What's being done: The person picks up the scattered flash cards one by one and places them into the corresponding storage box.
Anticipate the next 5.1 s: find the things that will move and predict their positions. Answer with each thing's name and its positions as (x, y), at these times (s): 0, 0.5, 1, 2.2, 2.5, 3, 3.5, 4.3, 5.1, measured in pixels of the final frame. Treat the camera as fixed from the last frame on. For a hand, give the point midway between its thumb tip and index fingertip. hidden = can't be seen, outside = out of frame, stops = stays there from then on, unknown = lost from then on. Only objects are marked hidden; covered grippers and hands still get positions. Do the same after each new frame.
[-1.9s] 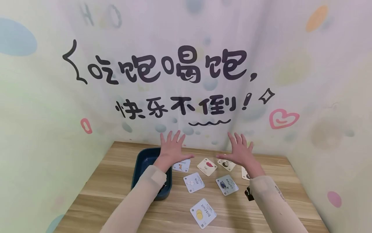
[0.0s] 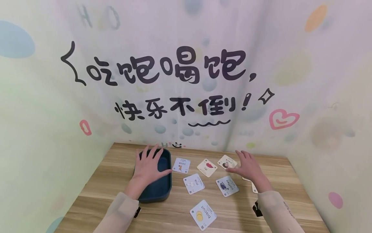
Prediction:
left hand: (167, 159) (161, 166) (156, 172) (149, 184) (149, 184) (146, 183) (142, 181) unknown
right hand: (231, 160) (233, 163) (236, 167) (227, 184) (221, 191) (214, 200) (209, 206) (203, 214) (206, 219)

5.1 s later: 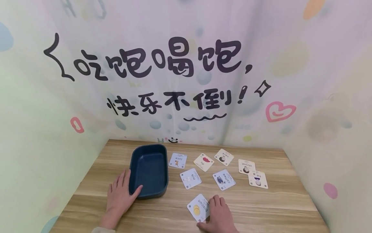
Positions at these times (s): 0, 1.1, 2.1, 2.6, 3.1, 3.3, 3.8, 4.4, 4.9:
light blue biscuit flash card: (199, 208) (200, 204) (201, 201) (202, 201) (201, 199) (200, 198) (198, 197) (193, 193) (188, 186)
right hand: (203, 214) (206, 213) (209, 204) (210, 202) (210, 199) (210, 197) (207, 195) (203, 191) (197, 184)

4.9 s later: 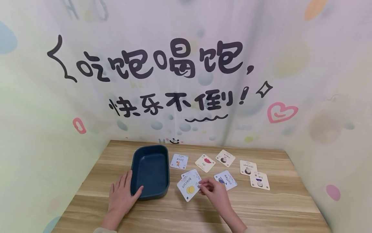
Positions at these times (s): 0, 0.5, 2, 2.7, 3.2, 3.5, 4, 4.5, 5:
light blue biscuit flash card: (189, 186) (182, 180) (167, 177) (162, 179) (163, 181) (163, 181) (151, 186) stops
right hand: (198, 185) (191, 178) (175, 174) (170, 174) (169, 177) (169, 178) (171, 177) (178, 174) (185, 173)

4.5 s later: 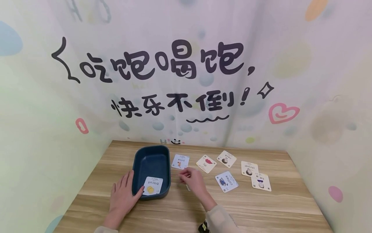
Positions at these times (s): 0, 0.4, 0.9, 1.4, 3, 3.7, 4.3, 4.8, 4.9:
right hand: (179, 175) (186, 174) (194, 174) (203, 173) (225, 179) (235, 183) (242, 184) (248, 184) (249, 183)

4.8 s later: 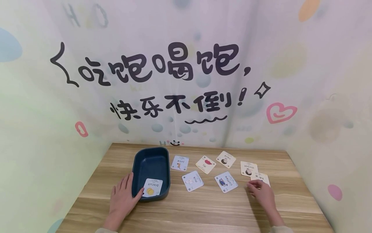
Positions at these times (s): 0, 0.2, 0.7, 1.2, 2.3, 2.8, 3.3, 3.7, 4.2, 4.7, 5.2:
cream throat flash card: (249, 169) (249, 169) (249, 169) (249, 169) (249, 169) (247, 169) (245, 168) (243, 164) (237, 162) (232, 164) (229, 166)
right hand: (247, 184) (248, 183) (252, 181) (254, 174) (254, 171) (253, 172) (251, 171) (248, 167) (243, 166) (239, 167) (236, 168)

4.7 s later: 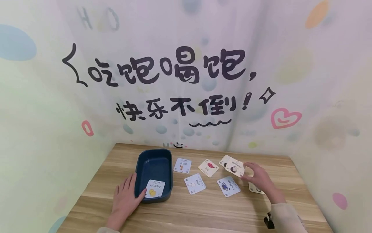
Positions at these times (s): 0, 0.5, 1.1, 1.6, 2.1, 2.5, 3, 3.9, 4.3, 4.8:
cream throat flash card: (235, 168) (232, 169) (228, 171) (224, 172) (221, 174) (218, 176) (215, 178) (207, 178) (204, 180) (201, 180)
right hand: (242, 171) (239, 172) (234, 173) (230, 174) (227, 175) (225, 177) (221, 178) (214, 179) (211, 180) (208, 181)

